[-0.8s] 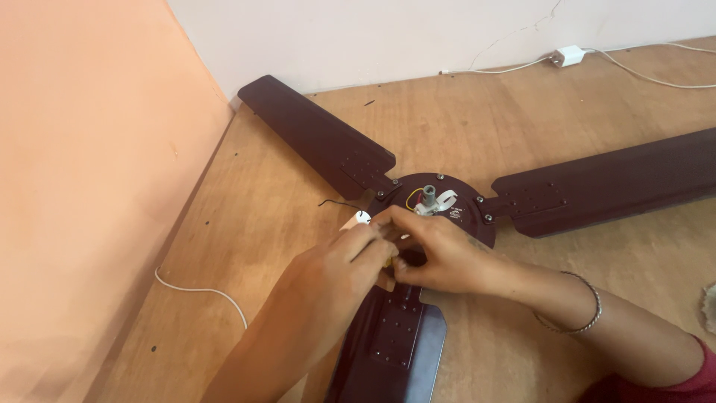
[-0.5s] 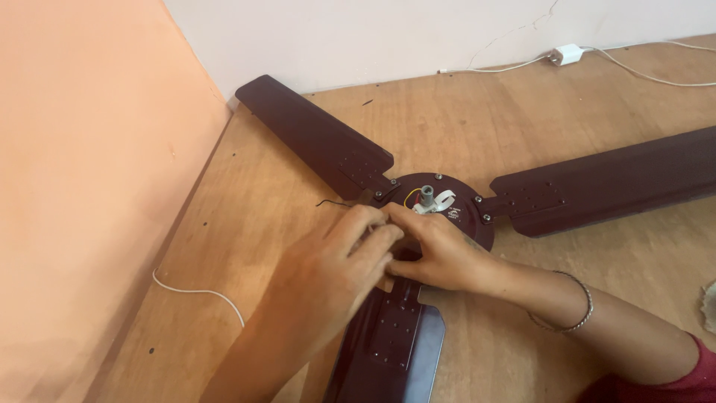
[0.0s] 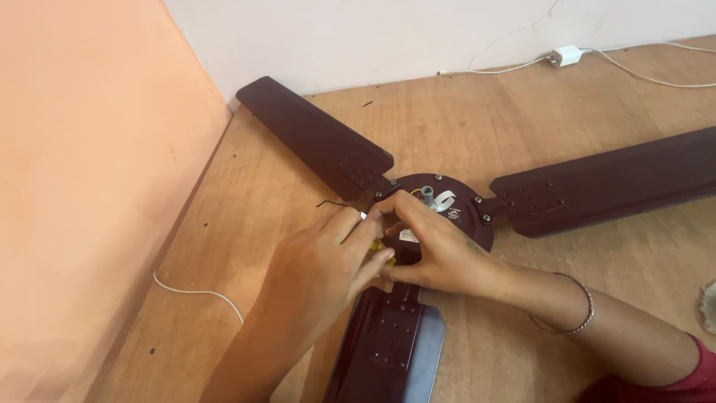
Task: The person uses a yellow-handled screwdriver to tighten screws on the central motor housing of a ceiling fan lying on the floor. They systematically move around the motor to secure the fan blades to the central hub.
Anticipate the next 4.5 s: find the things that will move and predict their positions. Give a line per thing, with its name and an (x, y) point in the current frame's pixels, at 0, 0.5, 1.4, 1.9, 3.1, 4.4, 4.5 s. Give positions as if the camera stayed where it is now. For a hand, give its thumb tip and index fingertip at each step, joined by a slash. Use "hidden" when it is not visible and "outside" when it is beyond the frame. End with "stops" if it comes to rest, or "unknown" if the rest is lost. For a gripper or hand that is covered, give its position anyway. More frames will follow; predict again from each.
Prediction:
yellow-handled screwdriver: (381, 251) (386, 262) (392, 262) (396, 262) (390, 267) (386, 263) (375, 259)
left hand: (387, 259)/(373, 229) (387, 238)/(356, 237) (388, 275)/(401, 243) (394, 270)/(400, 250) (409, 286)/(381, 251) (391, 279)/(396, 259) (385, 270)/(382, 247)
right hand: (383, 272)/(371, 217) (393, 268)/(363, 218) (391, 270)/(374, 234) (395, 275)/(386, 247) (401, 276)/(381, 247) (441, 298)/(426, 265) (442, 307)/(426, 274)

